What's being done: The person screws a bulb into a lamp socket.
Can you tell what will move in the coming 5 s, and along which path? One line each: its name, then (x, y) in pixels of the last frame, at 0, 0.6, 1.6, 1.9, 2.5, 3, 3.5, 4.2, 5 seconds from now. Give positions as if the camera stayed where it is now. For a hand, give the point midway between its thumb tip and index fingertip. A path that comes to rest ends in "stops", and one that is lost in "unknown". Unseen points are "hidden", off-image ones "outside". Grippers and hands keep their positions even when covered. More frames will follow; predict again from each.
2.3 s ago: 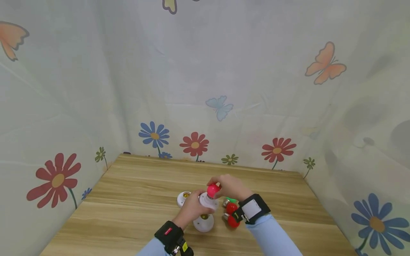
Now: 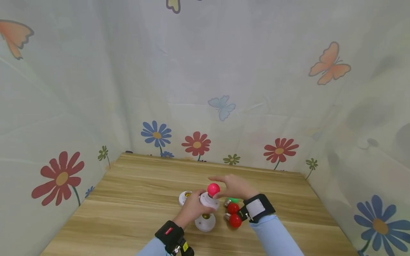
pink light bulb: (213, 190) (214, 190) (213, 191) (212, 190) (212, 190) (208, 188) (208, 187) (155, 171) (153, 177)
white lamp socket: (209, 201) (210, 201) (209, 201) (209, 202) (208, 201) (206, 198) (205, 198) (155, 180) (156, 186)
left hand: (215, 199) (216, 199) (216, 200) (217, 200) (215, 200) (211, 195) (209, 194) (160, 177) (159, 172)
right hand: (214, 187) (217, 188) (214, 189) (214, 188) (213, 187) (236, 170) (253, 201) (250, 204) (249, 203)

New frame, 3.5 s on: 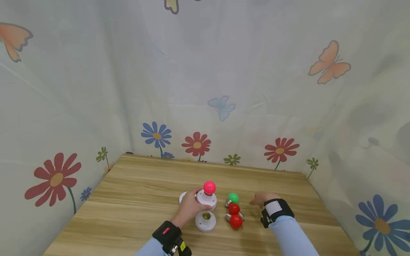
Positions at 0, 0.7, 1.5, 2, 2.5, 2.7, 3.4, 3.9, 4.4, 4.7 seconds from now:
pink light bulb: (209, 188) (155, 172) (152, 177) stops
white lamp socket: (206, 198) (155, 181) (156, 187) stops
white lamp socket: (183, 198) (183, 198) (183, 198) (183, 198) (183, 198) (190, 197) (196, 182) (211, 167) (207, 181) (207, 182)
left hand: (210, 195) (160, 178) (159, 173) (181, 197) (191, 187) (193, 194) (201, 184) (215, 167) (212, 180) (214, 181)
right hand: (255, 202) (252, 204) (251, 204) (249, 204) (250, 205) (250, 204) (251, 205) (251, 205) (249, 203) (238, 198)

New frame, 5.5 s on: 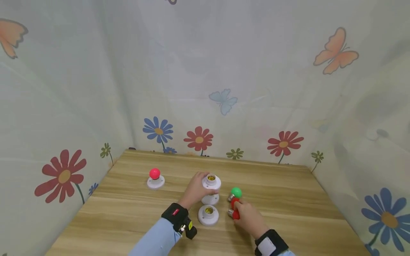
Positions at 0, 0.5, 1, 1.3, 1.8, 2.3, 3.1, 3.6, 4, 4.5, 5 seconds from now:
red light bulb: (235, 214) (236, 215) (237, 215) (236, 214) (236, 215) (236, 215) (236, 215) (228, 170) (217, 170) (215, 176) (215, 176)
right hand: (237, 214) (237, 214) (238, 215) (238, 215) (237, 215) (237, 215) (237, 213) (228, 169) (216, 167) (214, 174) (215, 171)

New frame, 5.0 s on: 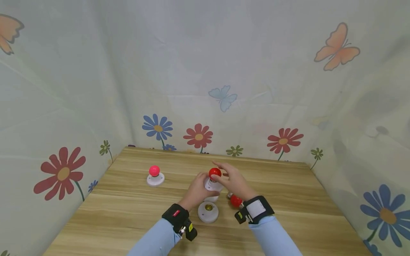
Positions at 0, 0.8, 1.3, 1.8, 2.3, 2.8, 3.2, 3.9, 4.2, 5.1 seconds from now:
right hand: (215, 169) (215, 174) stops

